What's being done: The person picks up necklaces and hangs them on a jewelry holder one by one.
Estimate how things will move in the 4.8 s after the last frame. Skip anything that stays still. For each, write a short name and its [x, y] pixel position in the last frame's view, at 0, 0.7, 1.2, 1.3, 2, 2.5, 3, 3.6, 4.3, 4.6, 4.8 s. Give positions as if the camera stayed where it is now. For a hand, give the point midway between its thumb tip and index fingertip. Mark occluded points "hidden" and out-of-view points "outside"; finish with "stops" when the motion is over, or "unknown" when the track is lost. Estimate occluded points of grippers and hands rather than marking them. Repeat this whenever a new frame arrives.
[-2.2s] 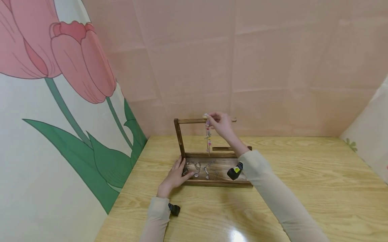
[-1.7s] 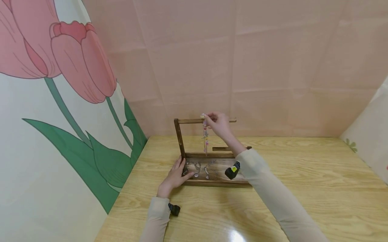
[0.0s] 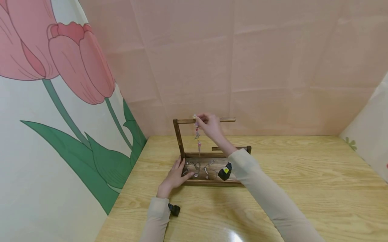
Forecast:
right hand: [203, 118] [201, 120] [201, 122] [201, 123] [201, 126] [200, 130] [200, 133] [201, 136] [200, 141] [200, 143] [200, 145]

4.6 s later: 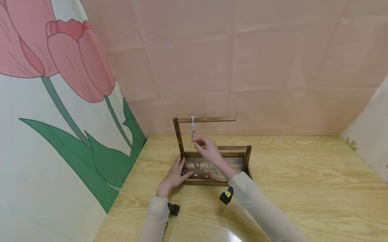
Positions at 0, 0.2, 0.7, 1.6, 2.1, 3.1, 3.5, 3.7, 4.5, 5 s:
right hand: [200, 143] [201, 144] [201, 147] [201, 155] [203, 158] [206, 162] [207, 165] [208, 166] [211, 168] [212, 171]

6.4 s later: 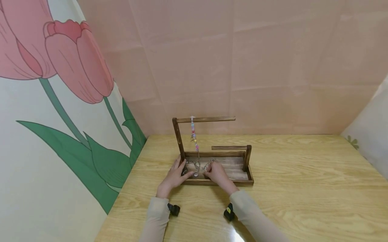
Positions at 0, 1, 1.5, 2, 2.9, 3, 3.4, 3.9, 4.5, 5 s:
silver chain necklace with curved bar: [206, 169] [207, 167] [206, 168] [205, 168] [203, 167] [203, 167] [202, 167] [201, 165] stops
right hand: [212, 174] [215, 171] [211, 172] [210, 169] [210, 166] [210, 165] [209, 164] [207, 163] [205, 161] [205, 159]

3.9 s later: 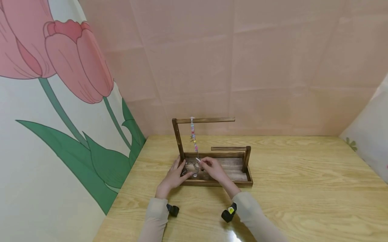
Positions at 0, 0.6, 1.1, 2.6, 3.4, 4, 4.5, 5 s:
silver chain necklace with curved bar: [201, 166] [200, 165] [199, 164] [197, 157] [197, 153] [199, 147] [202, 143] [208, 141]
right hand: [206, 163] [205, 162] [204, 160] [203, 148] [204, 144] [206, 137] [209, 133] [212, 130]

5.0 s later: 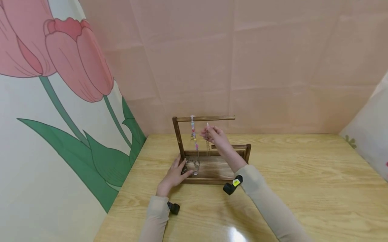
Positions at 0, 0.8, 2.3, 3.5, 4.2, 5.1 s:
silver chain necklace with curved bar: [208, 139] [213, 138] [232, 134] [238, 131] [237, 129] [232, 129]
right hand: [212, 128] [219, 125] [238, 124] [245, 118] [243, 115] [237, 115]

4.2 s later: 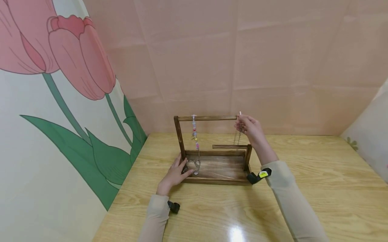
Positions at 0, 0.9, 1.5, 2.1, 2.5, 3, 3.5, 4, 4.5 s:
silver chain necklace with curved bar: [238, 129] [233, 129] [230, 129] [227, 130] [224, 130] [221, 130] [219, 130] [217, 130] [214, 131]
right hand: [244, 115] [239, 116] [236, 115] [232, 115] [229, 117] [225, 117] [223, 117] [220, 117] [218, 118]

